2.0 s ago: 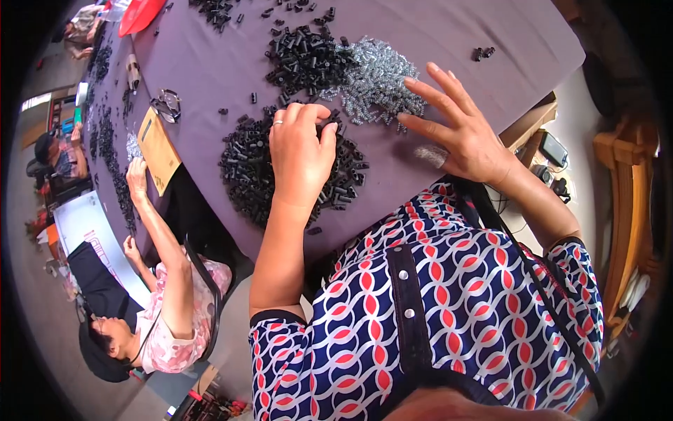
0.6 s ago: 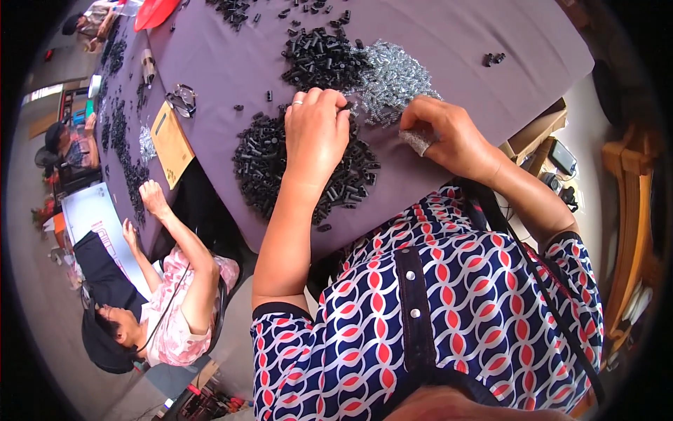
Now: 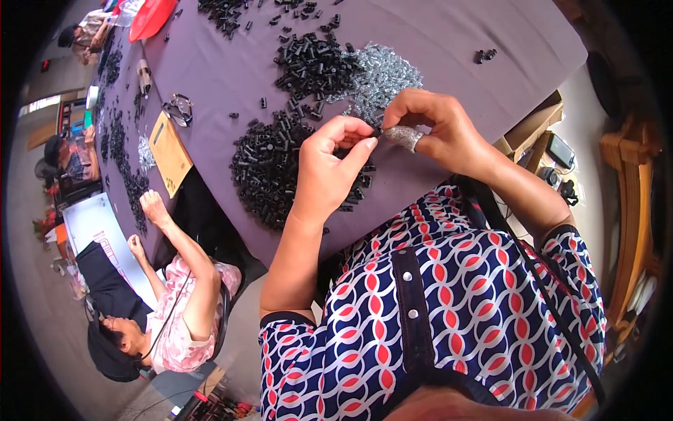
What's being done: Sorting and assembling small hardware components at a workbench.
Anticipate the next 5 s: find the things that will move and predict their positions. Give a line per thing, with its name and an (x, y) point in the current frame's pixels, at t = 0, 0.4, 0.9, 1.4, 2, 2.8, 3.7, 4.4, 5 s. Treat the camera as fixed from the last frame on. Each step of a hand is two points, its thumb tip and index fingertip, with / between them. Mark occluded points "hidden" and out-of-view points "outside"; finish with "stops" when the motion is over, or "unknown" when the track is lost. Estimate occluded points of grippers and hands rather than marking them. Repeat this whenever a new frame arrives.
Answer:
small black plastic tube: (376, 133) (384, 152) (383, 181) (372, 188) (371, 189) (356, 181) (351, 166) (368, 158) (370, 158)
small black plastic cap: hidden hidden hidden hidden hidden hidden (359, 155) (373, 157) hidden
left hand: (372, 140)/(369, 132) (379, 159)/(380, 148) (374, 183)/(382, 173) (368, 198)/(374, 183) (364, 192)/(370, 181) (346, 185)/(351, 178) (342, 171)/(348, 163) (360, 164)/(365, 153) (364, 164)/(366, 154)
right hand: (405, 136)/(394, 126) (416, 155)/(398, 145) (398, 191)/(386, 175) (385, 197)/(373, 182) (386, 199)/(368, 184) (355, 96)/(333, 91) (369, 150)/(353, 147) (402, 161)/(376, 149) (383, 149)/(380, 143)

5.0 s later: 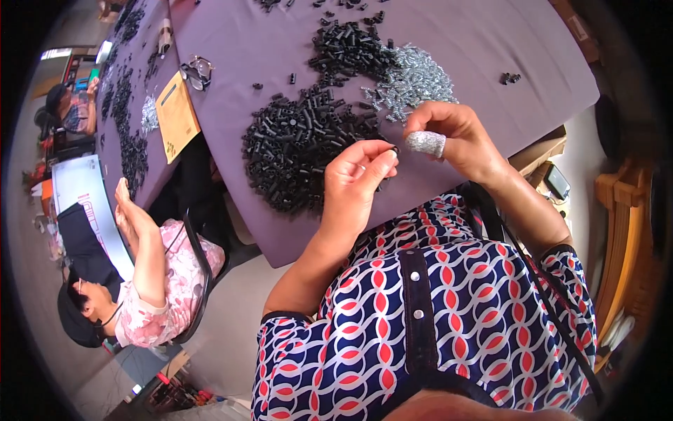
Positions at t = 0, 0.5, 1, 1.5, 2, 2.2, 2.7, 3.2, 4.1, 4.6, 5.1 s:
small black plastic tube: (394, 151) (404, 162) (408, 178) (411, 168) (422, 168) (426, 168) (417, 166) hidden hidden (497, 87) (497, 87)
left hand: (388, 155)/(391, 147) (401, 168)/(404, 162) (409, 186)/(407, 176) (411, 180)/(406, 173) (423, 193)/(425, 189) (421, 179)/(421, 177) (407, 169)/(414, 168) (419, 166)/(425, 167) (385, 166)/(384, 152) (376, 153)/(374, 138) (351, 110)/(347, 101)
right hand: (412, 142)/(409, 137) (426, 170)/(416, 160) (438, 182)/(422, 175) (432, 163)/(419, 156) (431, 190)/(434, 174) (430, 198)/(433, 166) (420, 181)/(423, 156) (425, 181)/(433, 160) (502, 98)/(491, 62) (441, 114)/(417, 92) (482, 127)/(463, 105)

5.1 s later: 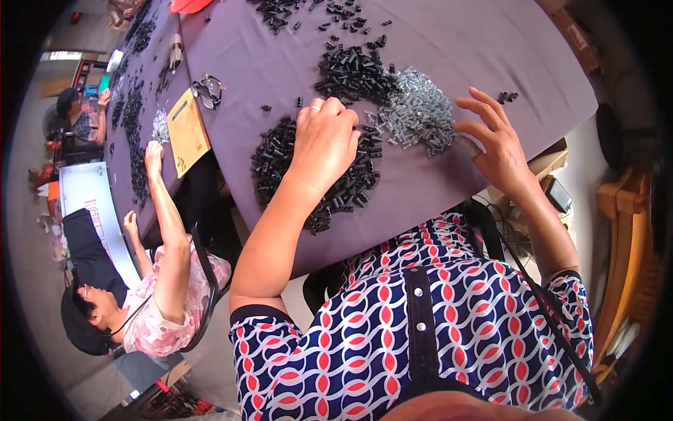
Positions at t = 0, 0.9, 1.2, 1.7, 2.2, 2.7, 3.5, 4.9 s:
small black plastic tube: hidden hidden hidden hidden (356, 113) (385, 143) (401, 161) (370, 189)
left hand: (355, 133)/(351, 124) (366, 131)/(365, 123) (364, 127)/(362, 119) (347, 127)/(349, 119) (353, 118)/(352, 111) (383, 146)/(381, 139) (389, 161)/(390, 154) (360, 196)/(368, 187)
right hand: (481, 147)/(462, 127) (486, 154)/(464, 132) (478, 159)/(457, 138) (435, 164)/(416, 148) (426, 159)/(418, 151) (419, 171)/(413, 155) (417, 171)/(416, 159) (373, 125)/(366, 117)

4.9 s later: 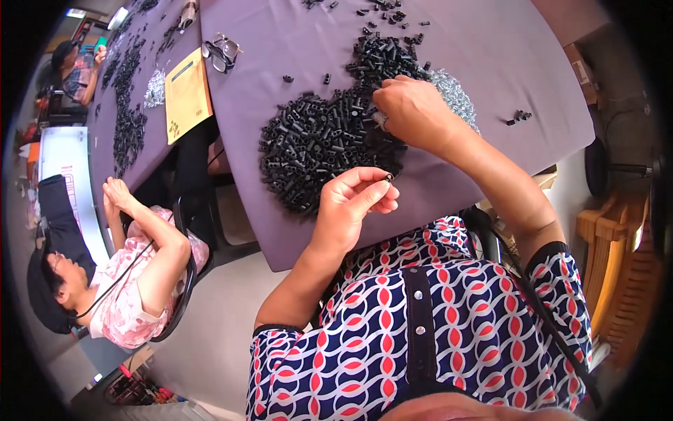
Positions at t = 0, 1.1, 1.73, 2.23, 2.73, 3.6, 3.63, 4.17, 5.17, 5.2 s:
small black plastic tube: (390, 178) (390, 169) (417, 177) (418, 190) (418, 174) hidden hidden hidden (511, 121) (511, 121)
small black plastic cap: hidden (388, 138) (433, 173) (431, 170) (428, 168) hidden hidden hidden hidden hidden
left hand: (380, 184)/(387, 176) (383, 173)/(390, 167) (416, 180)/(420, 174) (415, 187)/(421, 188) (415, 177)/(420, 171) (428, 186)/(438, 186) (430, 187)/(439, 187) (378, 136)/(378, 131) (372, 124)/(369, 116) (371, 124)/(367, 115)
right hand: (393, 116)/(388, 107) (403, 142)/(399, 133) (442, 179)/(436, 171) (457, 196)/(436, 186) (440, 197)/(431, 144) (433, 201)/(432, 181) (434, 201)/(433, 180) (512, 135)/(513, 101) (437, 157)/(424, 137) (429, 155)/(418, 138)

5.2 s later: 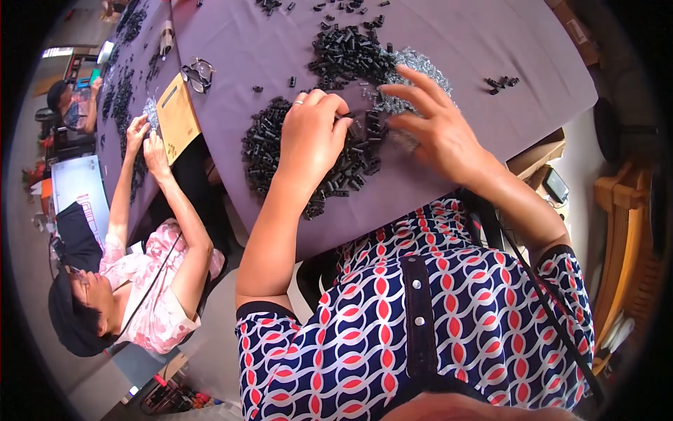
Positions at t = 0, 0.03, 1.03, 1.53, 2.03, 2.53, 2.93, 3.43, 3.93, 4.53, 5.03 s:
small black plastic tube: (345, 116) (343, 116) (379, 146) (398, 153) (393, 153) (403, 180) (405, 180) (392, 176) (385, 172) (384, 171) (378, 174)
left hand: (344, 118)/(339, 111) (342, 118)/(337, 111) (376, 153)/(377, 144) (395, 158)/(397, 146) (377, 153)/(385, 147) (390, 177)/(402, 176) (395, 182)/(399, 174) (384, 180)/(389, 175) (375, 168)/(388, 171) (372, 167)/(387, 172) (367, 171)/(381, 175)
right hand: (416, 142)/(397, 123) (406, 141)/(390, 125) (397, 148)/(388, 139) (414, 160)/(408, 147) (412, 163)/(404, 148) (419, 186)/(412, 173) (416, 188)/(410, 174) (425, 144)/(406, 124) (415, 135)/(405, 123) (433, 138)/(418, 123) (418, 153)/(400, 142)

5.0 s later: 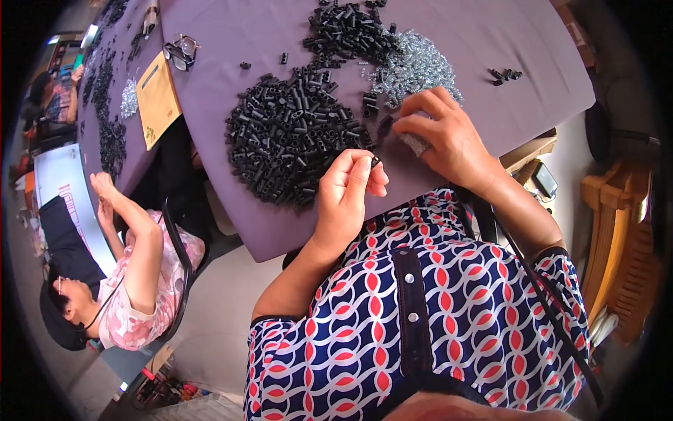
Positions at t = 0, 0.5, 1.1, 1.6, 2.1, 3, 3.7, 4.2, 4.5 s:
small black plastic tube: (374, 161) (368, 163) (358, 159) (358, 159) (360, 162) (380, 178) (375, 169) stops
left hand: (363, 158)/(377, 163) (358, 160)/(370, 165) (346, 156)/(361, 158) (346, 158)/(360, 160) (353, 162)/(363, 162) (374, 184)/(379, 176) (368, 174)/(371, 167) stops
right hand: (417, 141)/(400, 128) (371, 134)/(364, 124) (388, 102)/(375, 94) (413, 138)/(392, 128) (430, 148)/(407, 130) (412, 173)/(391, 148) (370, 73)/(346, 59) (378, 97)/(356, 87) (405, 97)/(380, 82)

